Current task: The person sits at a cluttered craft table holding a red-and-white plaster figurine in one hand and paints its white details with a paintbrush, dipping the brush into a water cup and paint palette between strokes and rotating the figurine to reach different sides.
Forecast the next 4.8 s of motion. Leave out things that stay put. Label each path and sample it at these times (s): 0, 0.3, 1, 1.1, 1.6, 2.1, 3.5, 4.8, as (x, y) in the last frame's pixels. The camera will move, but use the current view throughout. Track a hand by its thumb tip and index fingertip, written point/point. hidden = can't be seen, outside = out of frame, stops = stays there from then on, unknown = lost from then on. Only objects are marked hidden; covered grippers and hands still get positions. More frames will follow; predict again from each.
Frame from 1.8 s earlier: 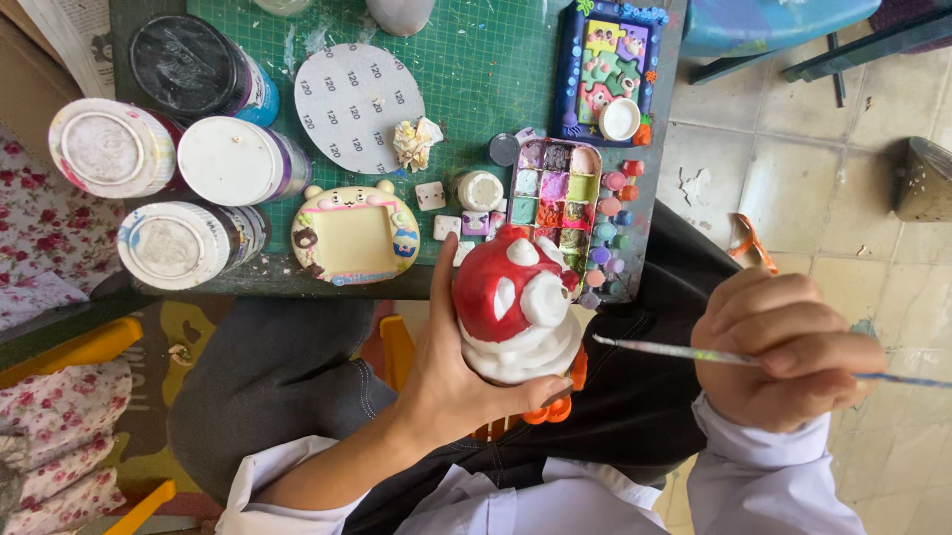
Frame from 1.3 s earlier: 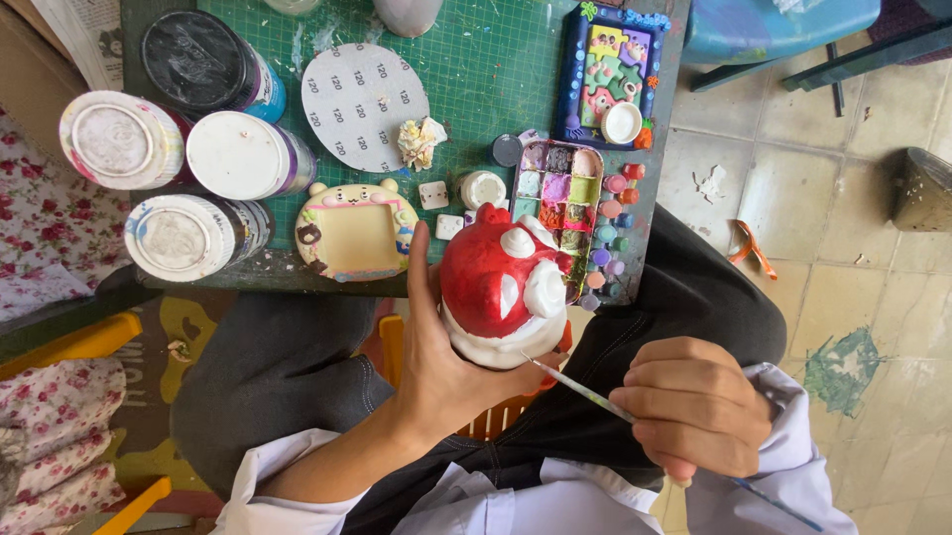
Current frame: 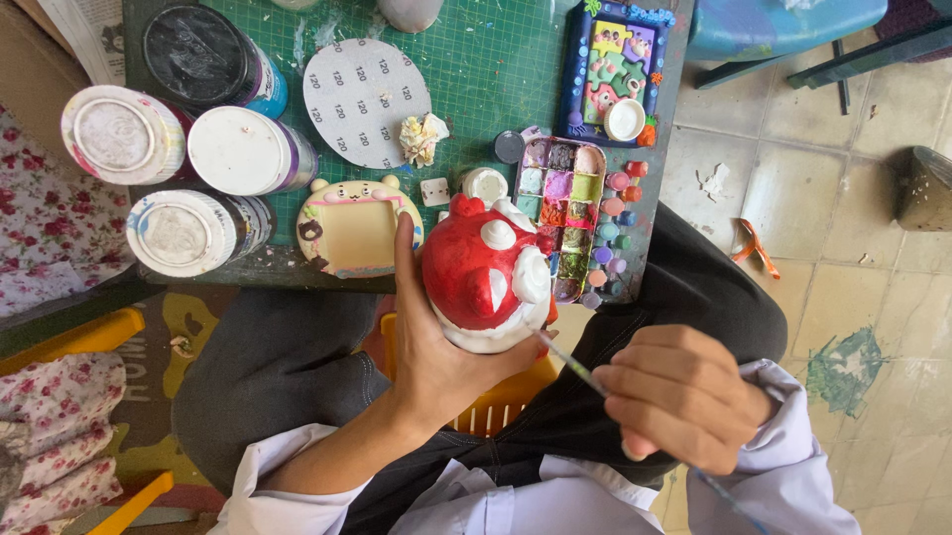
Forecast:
red-and-white plaster figurine: (486, 278) (484, 275) (483, 274) (483, 273) (485, 273) (483, 274) (501, 330) (514, 376)
thin blue-handled paintbrush: (650, 431) (649, 407) (646, 420) (659, 400) (672, 414) (664, 398) (656, 336) (647, 356)
left hand: (546, 336)/(399, 216) (544, 336)/(399, 218) (546, 326)/(395, 214) (544, 324)/(396, 213) (544, 324)/(396, 216) (540, 322)/(393, 214) (515, 419)/(502, 271) (532, 449)/(504, 296)
right hand: (616, 441)/(614, 386) (617, 414)/(617, 371) (617, 424)/(611, 378) (638, 412)/(630, 365) (655, 413)/(631, 370) (633, 377)/(621, 350) (677, 383)/(658, 338) (658, 413)/(653, 375)

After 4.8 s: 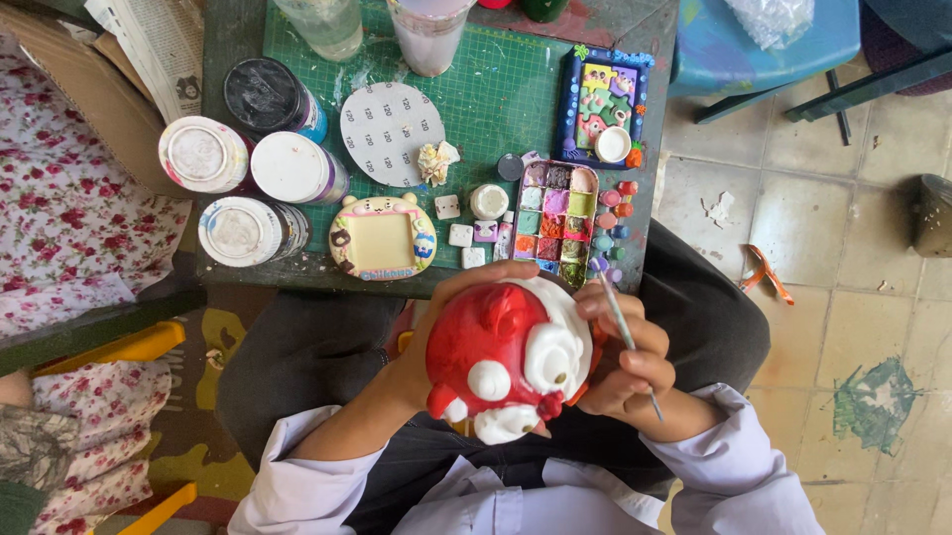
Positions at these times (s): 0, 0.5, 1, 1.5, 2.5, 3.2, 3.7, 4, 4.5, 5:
red-and-white plaster figurine: (509, 354) (512, 326) (507, 358) (505, 365) (504, 344) (509, 330) (527, 313) (529, 320) (507, 314) (509, 321)
thin blue-handled paintbrush: (626, 339) (629, 296) (630, 360) (628, 381) (621, 336) (716, 376) (666, 340) (652, 344) (727, 381) (701, 352)
left hand: (525, 420)/(499, 281) (534, 430)/(489, 255) (521, 385)/(499, 280) (516, 350)/(527, 284) (531, 419)/(517, 288) (529, 381)/(486, 261) (548, 375)/(525, 251) (553, 422)/(528, 264) (536, 376)/(488, 258) (537, 373)/(491, 258)
right hand: (638, 391)/(630, 353) (637, 340)/(632, 303) (644, 413)/(632, 370) (637, 436)/(633, 404) (641, 391)/(631, 342) (758, 411)/(704, 362) (709, 388)/(672, 348) (690, 386)/(654, 351) (776, 427)/(716, 371) (720, 371)/(667, 334)

